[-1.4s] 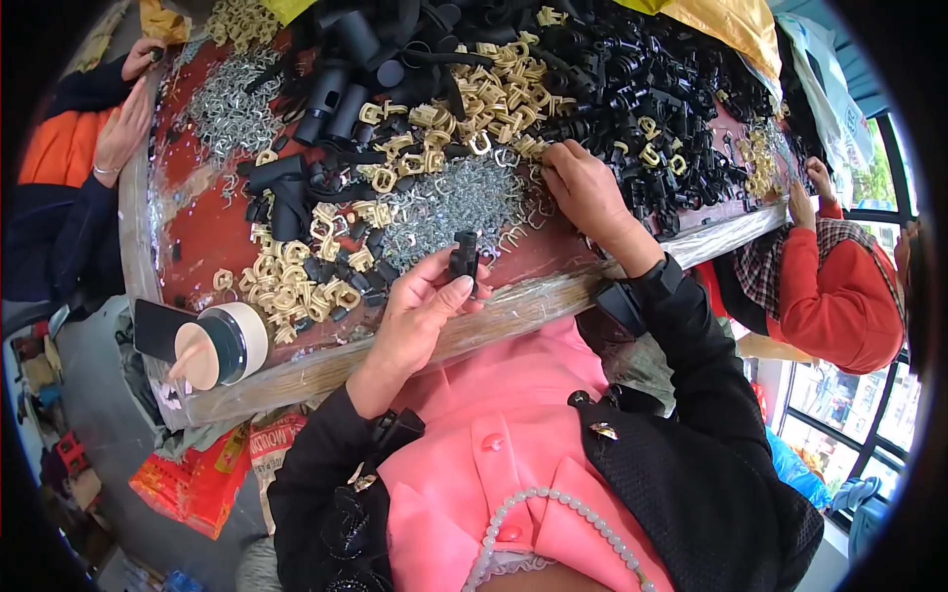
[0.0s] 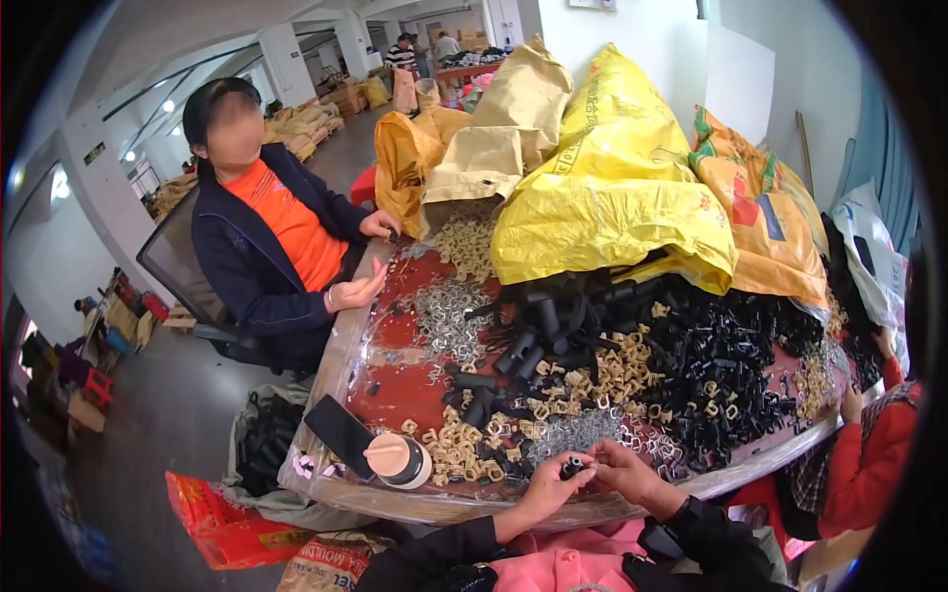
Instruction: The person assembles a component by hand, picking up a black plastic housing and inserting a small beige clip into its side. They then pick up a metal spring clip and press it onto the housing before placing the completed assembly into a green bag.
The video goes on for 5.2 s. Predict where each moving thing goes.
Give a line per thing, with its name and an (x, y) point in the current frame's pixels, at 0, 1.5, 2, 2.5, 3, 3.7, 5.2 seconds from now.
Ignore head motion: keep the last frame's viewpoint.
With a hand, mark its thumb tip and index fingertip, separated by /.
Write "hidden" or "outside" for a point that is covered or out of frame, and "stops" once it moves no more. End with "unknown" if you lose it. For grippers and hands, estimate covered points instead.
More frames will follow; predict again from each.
black plastic housing: (572, 468) (559, 464) (568, 465) (571, 468) (599, 467) (609, 469) (596, 471)
left hand: (593, 472)/(593, 463) (581, 466)/(576, 461) (583, 465)/(578, 462) (589, 470)/(586, 468) (590, 469)/(598, 462) (601, 479)/(611, 478) (584, 469)/(593, 470)
right hand: (590, 464)/(590, 458) (585, 462)/(583, 459) (592, 467)/(591, 468) (594, 473)/(596, 478) (601, 487)/(606, 486) (605, 490)/(607, 484) (652, 444)/(651, 447)

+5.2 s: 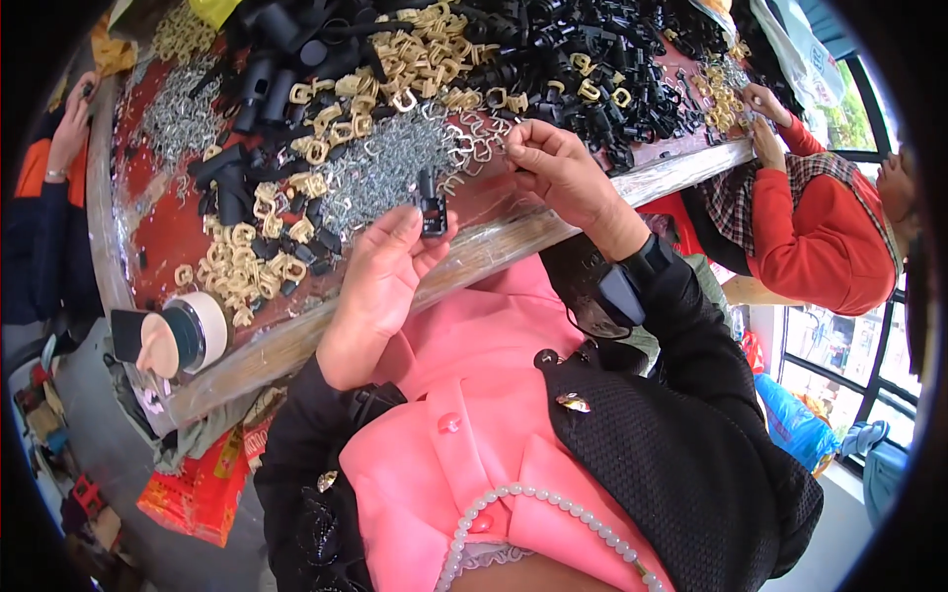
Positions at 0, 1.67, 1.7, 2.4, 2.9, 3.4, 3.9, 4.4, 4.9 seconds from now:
black plastic housing: (431, 207) (458, 188) (456, 190) (462, 187) (453, 193) (442, 200) (435, 199) (426, 191) (442, 191)
metal spring clip: (504, 144) (471, 175) (470, 173) hidden hidden (465, 211) (461, 209) hidden hidden
left hand: (409, 211)/(426, 207) (432, 199)/(447, 192) (431, 198)/(447, 191) (445, 198)/(466, 191) (433, 203)/(452, 193) (421, 208)/(444, 197) (412, 210)/(435, 197) (407, 201)/(427, 188) (424, 204)/(435, 190)
right hand: (510, 145)/(509, 148) (472, 217)/(478, 203) (470, 216)/(477, 202) (483, 214)/(486, 202) (484, 226)/(480, 215) (477, 220)/(482, 213) (474, 210)/(477, 210) (491, 135)/(496, 130) (474, 203)/(477, 195)

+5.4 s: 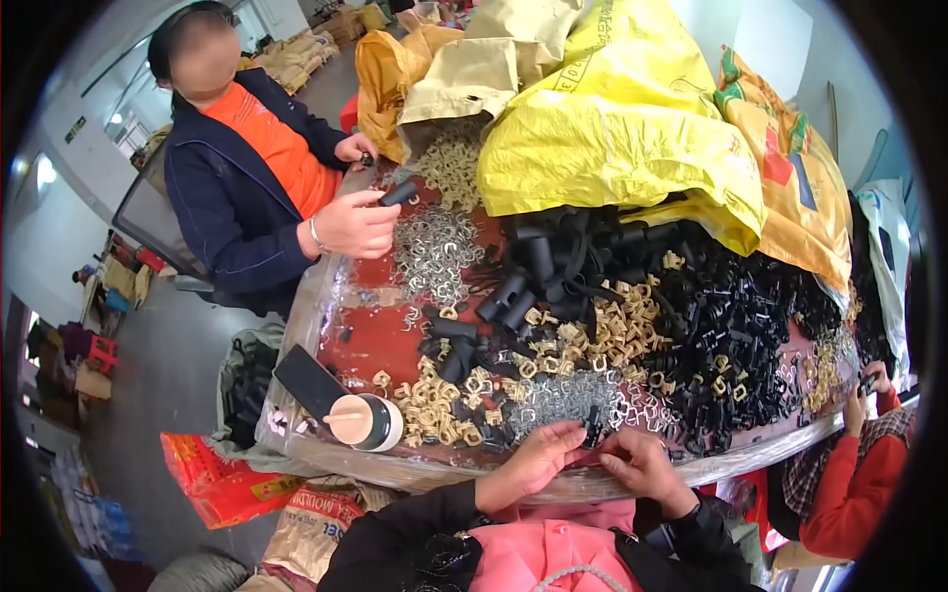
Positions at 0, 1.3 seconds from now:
left hand: (574, 431)/(586, 423) (572, 451)/(577, 444)

